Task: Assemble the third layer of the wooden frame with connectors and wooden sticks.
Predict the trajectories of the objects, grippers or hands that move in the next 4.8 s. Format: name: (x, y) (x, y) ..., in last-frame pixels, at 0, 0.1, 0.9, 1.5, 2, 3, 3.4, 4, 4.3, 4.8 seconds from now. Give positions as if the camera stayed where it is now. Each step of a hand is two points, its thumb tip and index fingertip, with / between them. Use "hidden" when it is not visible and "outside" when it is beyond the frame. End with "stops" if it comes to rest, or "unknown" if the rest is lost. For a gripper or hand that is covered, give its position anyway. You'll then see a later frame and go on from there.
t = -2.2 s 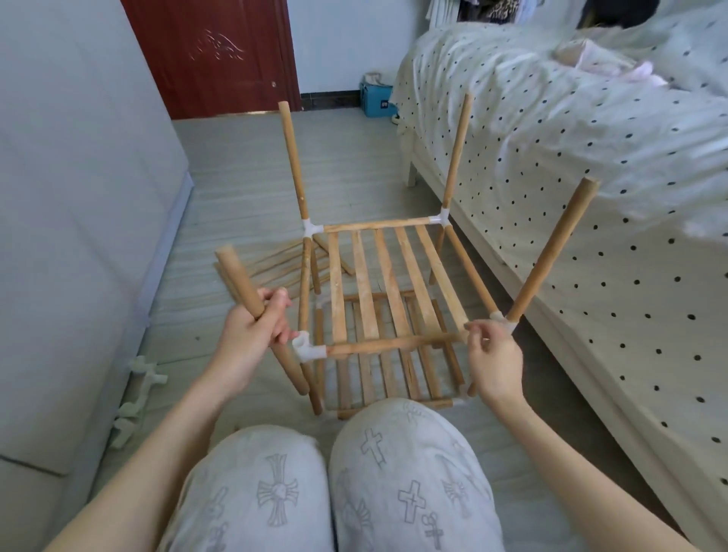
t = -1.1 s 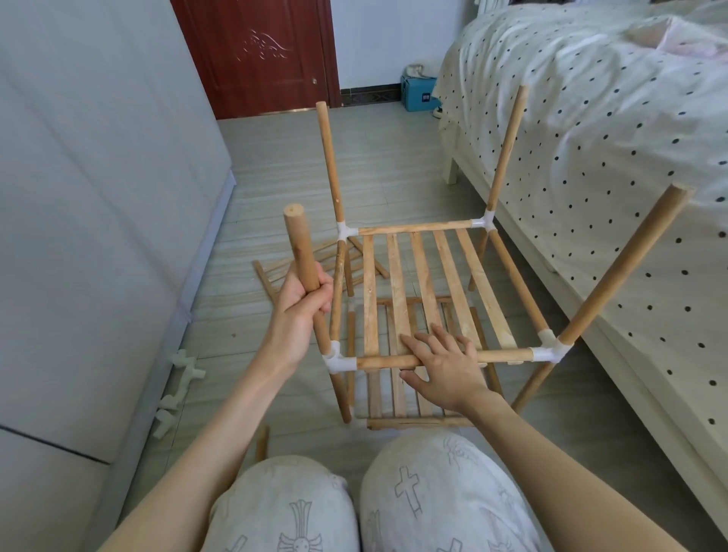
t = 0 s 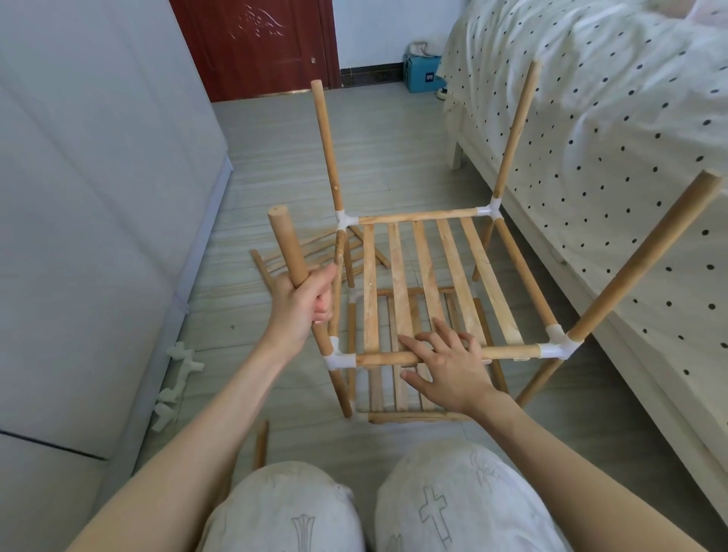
wooden rack frame: (430, 294) (430, 294) (425, 274) (400, 276) (402, 278) (395, 277) stops
round wooden stick: (303, 282) (308, 283) (425, 287) (517, 290) (546, 288) (564, 254) (547, 228) stops
white plastic corner connector: (162, 417) (162, 417) (162, 417) (162, 417) (162, 417) (162, 417) (162, 417) (160, 414) (178, 424) (141, 320)
left hand: (334, 264)/(317, 304) (334, 264)/(328, 306) (334, 339)/(369, 294) (371, 357)/(408, 323) (326, 361)/(351, 309) (335, 382)/(357, 343) (230, 422)/(242, 390) (167, 426)/(153, 402) (185, 426)/(180, 424) (142, 317)/(135, 323)
right hand: (401, 365)/(399, 331) (403, 365)/(399, 336) (441, 342)/(452, 316) (484, 315)/(476, 295) (483, 365)/(476, 350) (455, 368)/(456, 371) (304, 396)/(311, 393) (271, 419)/(264, 397) (271, 427)/(272, 407) (185, 334)/(184, 331)

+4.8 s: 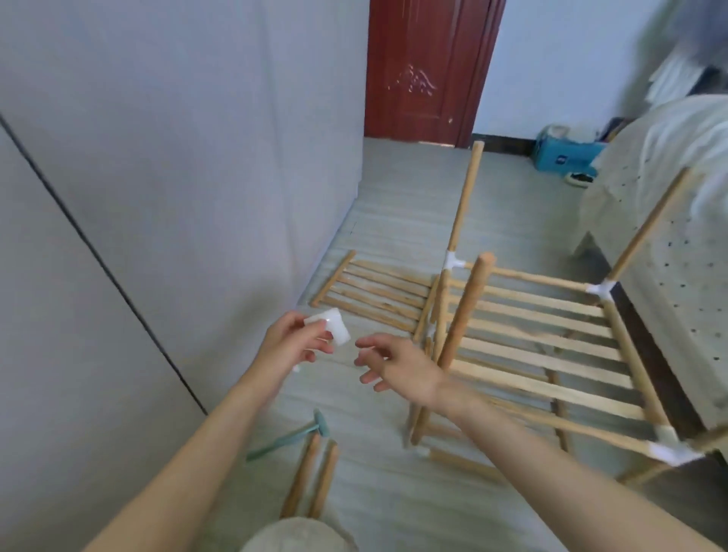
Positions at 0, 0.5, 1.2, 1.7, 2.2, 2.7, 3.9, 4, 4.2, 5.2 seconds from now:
white plastic corner connector: (330, 326) (514, 220) (508, 230) (504, 248) (503, 251) (502, 240) (522, 219) (514, 218) (512, 219) (518, 242)
left hand: (327, 322)/(320, 326) (518, 231)/(477, 249) (498, 215)/(514, 201) (493, 238)/(489, 234) (489, 240)/(490, 238) (491, 266)/(497, 253) (510, 220)/(525, 190) (499, 215)/(516, 194) (495, 215)/(505, 203) (496, 242)/(520, 229)
right hand: (361, 351)/(352, 345) (529, 233)/(526, 222) (516, 210)/(493, 212) (526, 222)/(521, 220) (509, 249)/(500, 238) (516, 238)/(522, 231) (538, 212)/(534, 213) (535, 211)/(539, 200) (528, 213)/(525, 192) (525, 204)/(505, 232)

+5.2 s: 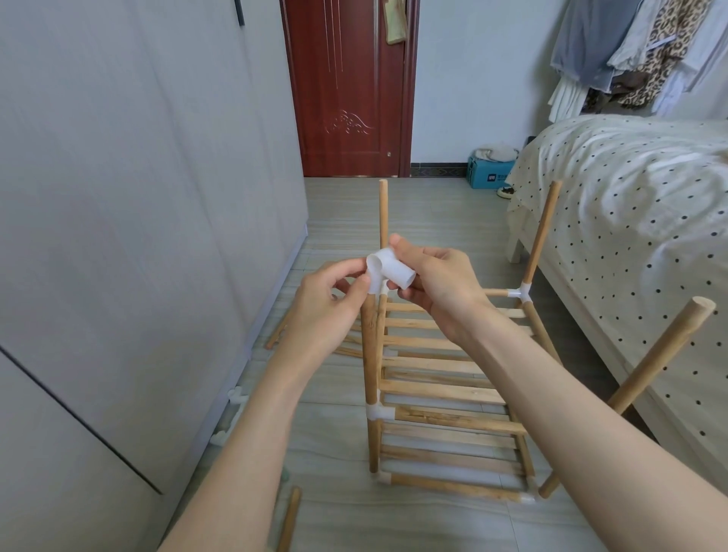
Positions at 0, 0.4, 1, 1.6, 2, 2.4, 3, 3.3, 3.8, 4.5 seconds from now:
white plastic corner connector: (386, 270) (368, 261) (368, 276) stops
slatted wooden shelf panel: (347, 333) (347, 333) (347, 333) (347, 333) (347, 333) (347, 333) (347, 333) (354, 310) (359, 307) (330, 297)
left hand: (369, 272)/(385, 258) (369, 278)/(368, 268) (370, 296)/(369, 282) (313, 389)/(315, 373) (308, 412)/(314, 404) (326, 421)/(332, 417) (371, 376)/(375, 353) (378, 377)/(373, 358) (361, 381)/(363, 373) (303, 320)/(316, 320)
right hand: (387, 237)/(382, 261) (379, 239)/(376, 247) (378, 266)/(376, 269) (345, 378)/(352, 413) (358, 382)/(376, 378) (368, 350)/(383, 363) (415, 312)/(420, 327) (414, 312)/(420, 327) (414, 335)/(422, 325) (398, 398)/(398, 394)

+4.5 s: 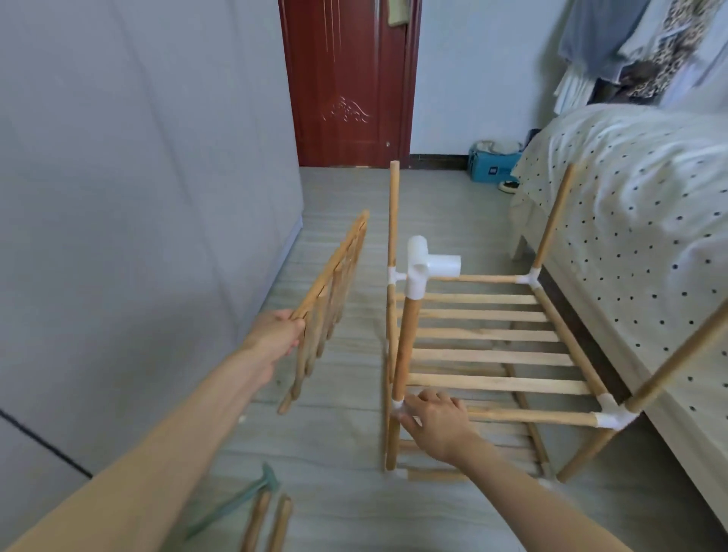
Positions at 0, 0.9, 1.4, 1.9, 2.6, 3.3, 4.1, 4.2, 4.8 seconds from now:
white plastic corner connector: (425, 266) (425, 266) (417, 309) (359, 286) (363, 287) (363, 287) (364, 292) (365, 292) (371, 291)
slatted wooden shelf panel: (328, 302) (598, 139) (634, 201) (564, 219) (522, 215) (531, 187) (545, 203) (546, 204) (560, 204)
left hand: (295, 322)/(310, 323) (416, 246)/(460, 219) (430, 313)/(428, 271) (375, 292)/(378, 252) (267, 155)/(295, 170) (344, 199)/(354, 196) (383, 290)/(380, 258) (384, 289)/(386, 265) (388, 289)/(391, 269)
right hand: (399, 409)/(399, 402) (586, 199)/(572, 160) (619, 268)/(619, 247) outside/(634, 248) outside/(633, 231) (611, 220)/(557, 225) (553, 233)/(544, 223) (557, 235)/(544, 225) (566, 236)/(560, 225)

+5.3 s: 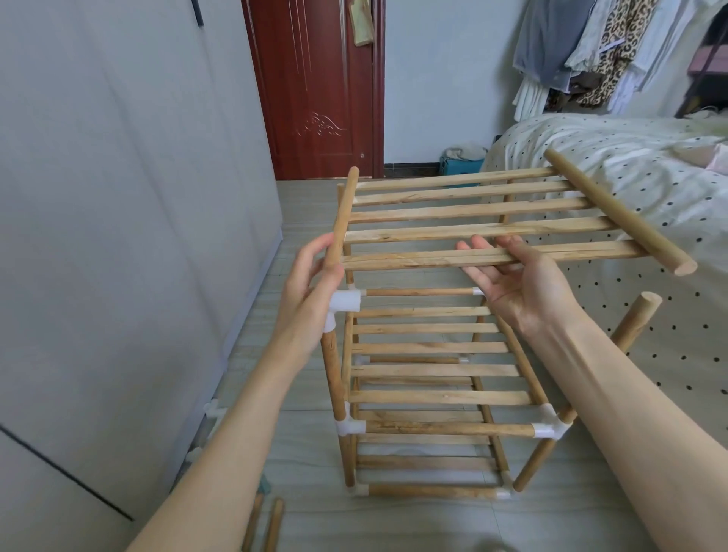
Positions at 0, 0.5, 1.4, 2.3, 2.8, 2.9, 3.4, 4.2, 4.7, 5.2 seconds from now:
white plastic corner connector: (339, 303) (344, 298) (335, 295) (328, 296) (344, 296) (347, 299) (352, 302) (347, 290) stops
slatted wooden shelf panel: (483, 215) (494, 211) (485, 224) (465, 228) (479, 235) (476, 237) (442, 264) (410, 294) stops
left hand: (343, 260)/(342, 231) (332, 256)/(327, 227) (311, 252)/(330, 243) (302, 259)/(322, 242) (341, 266)/(342, 248) (341, 269)/(337, 245) (343, 275)/(352, 243) (324, 274)/(337, 248) (228, 395)/(245, 389) (207, 500)/(216, 488)
right hand: (496, 241)/(491, 233) (506, 238)/(498, 231) (498, 251)/(493, 244) (483, 247)/(469, 243) (488, 255)/(482, 248) (488, 260)/(482, 249) (457, 299)/(439, 298) (404, 379)/(405, 390) (269, 430)/(264, 433) (275, 467)/(281, 456)

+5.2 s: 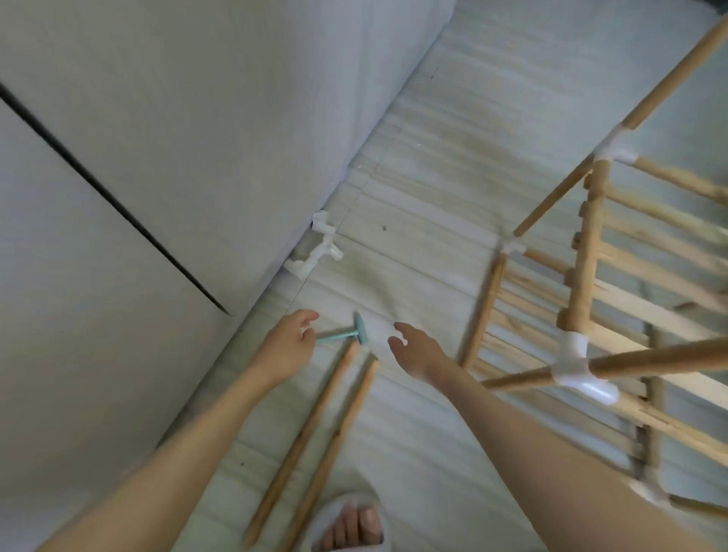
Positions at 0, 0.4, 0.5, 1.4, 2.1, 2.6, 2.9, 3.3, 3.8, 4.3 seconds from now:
wooden rack frame: (637, 296) (637, 296) (637, 296) (637, 296) (697, 320) (704, 312) (622, 293) (631, 319) outside outside
white plastic corner connector: (299, 267) (309, 260) (308, 268) (347, 296) (503, 355) (612, 394) (712, 408) outside hidden hidden
left hand: (307, 330)/(316, 319) (301, 284)/(305, 251) (296, 285)/(302, 264) (364, 302)/(360, 271) (510, 333)/(520, 298) (617, 372)/(623, 340) (706, 382)/outside outside unknown
right hand: (391, 334)/(394, 320) (394, 347)/(391, 318) (395, 347)/(391, 318) (466, 364)/(461, 375) (609, 336)/(575, 349) (713, 460)/(682, 443) outside outside unknown

